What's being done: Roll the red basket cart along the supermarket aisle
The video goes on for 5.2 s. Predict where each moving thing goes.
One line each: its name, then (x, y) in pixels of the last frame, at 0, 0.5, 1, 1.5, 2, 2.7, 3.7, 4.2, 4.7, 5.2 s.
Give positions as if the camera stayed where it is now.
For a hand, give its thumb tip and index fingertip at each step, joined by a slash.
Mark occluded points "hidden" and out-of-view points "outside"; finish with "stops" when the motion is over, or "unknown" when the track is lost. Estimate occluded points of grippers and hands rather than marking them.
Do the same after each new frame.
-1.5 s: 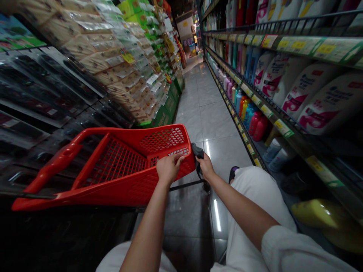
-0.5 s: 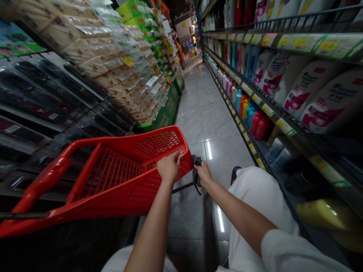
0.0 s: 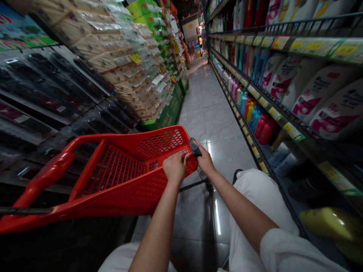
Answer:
dark gray cleaning cloth: (195, 148) (194, 150) (195, 150) (198, 157) (198, 157) (195, 159) (193, 164) (194, 160) (194, 156) (194, 152)
left hand: (188, 154)/(185, 157) (187, 157)/(185, 158) (185, 155)/(185, 157) (183, 152)/(182, 159) (183, 149)/(181, 156) stops
right hand: (197, 156)/(193, 141) (199, 161)/(190, 144) (199, 162)/(191, 145) (199, 164)/(196, 147) (198, 166)/(196, 149) (196, 169)/(195, 153) (195, 172)/(191, 156) unknown

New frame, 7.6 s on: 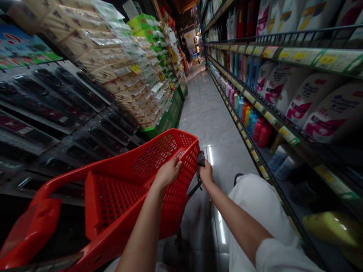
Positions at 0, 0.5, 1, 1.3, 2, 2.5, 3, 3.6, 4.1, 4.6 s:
dark gray cleaning cloth: (201, 159) (192, 152) (187, 159) (194, 150) (202, 145) (182, 171) (184, 167) (197, 157) (196, 161) (200, 159)
left hand: (181, 161)/(181, 166) (180, 155)/(182, 165) (179, 154)/(182, 167) (178, 155)/(182, 168) (178, 155)/(180, 169) (177, 151)/(182, 161) (178, 153)/(180, 157) (185, 164)/(183, 154) (175, 167)/(182, 153) (175, 167)/(182, 153)
right hand: (198, 164)/(198, 152) (196, 163)/(186, 148) (195, 167)/(182, 154) (199, 160)/(186, 147) (204, 152)/(199, 137) (192, 178)/(178, 163) (193, 174)/(182, 158) (197, 164)/(197, 149) (196, 168)/(196, 153) (198, 162)/(198, 151)

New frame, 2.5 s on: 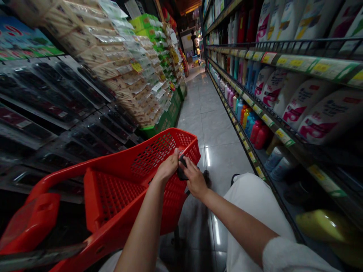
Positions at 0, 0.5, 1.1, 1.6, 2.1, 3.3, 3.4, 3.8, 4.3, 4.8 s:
dark gray cleaning cloth: (183, 168) (184, 165) (196, 156) (195, 160) (199, 158) (197, 166) (198, 164) (194, 165) (190, 167) (191, 166)
left hand: (179, 149)/(183, 159) (179, 151)/(180, 155) (186, 162)/(184, 152) (176, 164)/(182, 151) (176, 164)/(182, 151) (176, 163)/(183, 149) (176, 163)/(183, 149) (177, 162)/(183, 149) (178, 158)/(183, 147) (178, 157)/(182, 147)
right hand: (191, 176)/(179, 161) (193, 172)/(182, 155) (196, 163)/(197, 148) (196, 167)/(196, 151) (197, 161)/(198, 150) (195, 170)/(196, 157) (196, 168)/(199, 155) (193, 170)/(194, 156) (186, 169)/(188, 157) (189, 167)/(189, 156)

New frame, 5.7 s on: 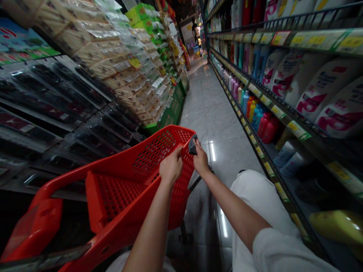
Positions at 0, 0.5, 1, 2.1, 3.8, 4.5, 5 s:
dark gray cleaning cloth: (193, 146) (187, 151) (198, 156) (190, 160) (183, 159) (188, 151) (182, 162)
right hand: (194, 156)/(191, 139) (192, 161)/(186, 143) (199, 163)/(198, 148) (189, 168)/(188, 155) (192, 167)/(177, 151) (194, 165)/(184, 146) (188, 165)/(174, 159)

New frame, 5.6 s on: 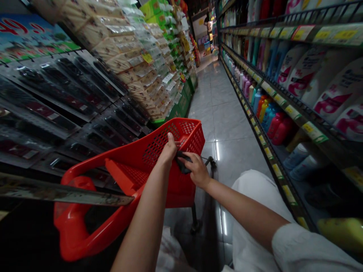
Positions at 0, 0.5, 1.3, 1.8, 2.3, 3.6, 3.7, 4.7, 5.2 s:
dark gray cleaning cloth: (183, 162) (182, 170) (192, 151) (193, 155) (192, 153) (190, 160) (190, 159) (181, 152) (184, 151)
left hand: (169, 132)/(183, 144) (170, 132)/(186, 143) (173, 130)/(185, 143) (175, 129)/(185, 142) (175, 128)/(184, 141) (183, 134)/(185, 143) (184, 136)/(185, 145) (160, 171)/(166, 170) (162, 178)/(168, 168)
right hand: (193, 166)/(178, 156) (187, 175)/(173, 171) (192, 158)/(193, 145) (192, 163)/(194, 151) (188, 162)/(191, 148) (190, 170)/(189, 153) (190, 169)/(190, 152) (190, 162)/(174, 148) (191, 163)/(177, 147)

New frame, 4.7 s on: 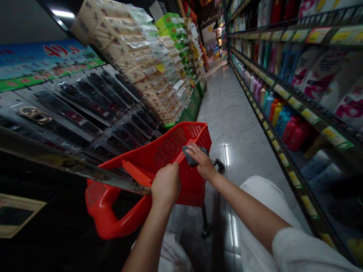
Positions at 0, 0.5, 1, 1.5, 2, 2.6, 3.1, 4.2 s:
red basket cart: (160, 172) (160, 173) (158, 178) (156, 186) (153, 192) (151, 195) (150, 198) (141, 205)
dark gray cleaning cloth: (192, 155) (195, 154) (181, 168) (164, 180) (152, 191) (92, 198) (36, 179) hidden
left hand: (172, 172)/(177, 172) (175, 179)/(179, 170) (155, 213)/(164, 200) (138, 227)/(148, 214) (50, 207)/(92, 184) unknown
right hand: (201, 165)/(185, 151) (201, 166)/(188, 150) (192, 176)/(172, 165) (178, 182)/(155, 176) (166, 196)/(140, 189) (92, 205)/(46, 218) (46, 194)/outside unknown

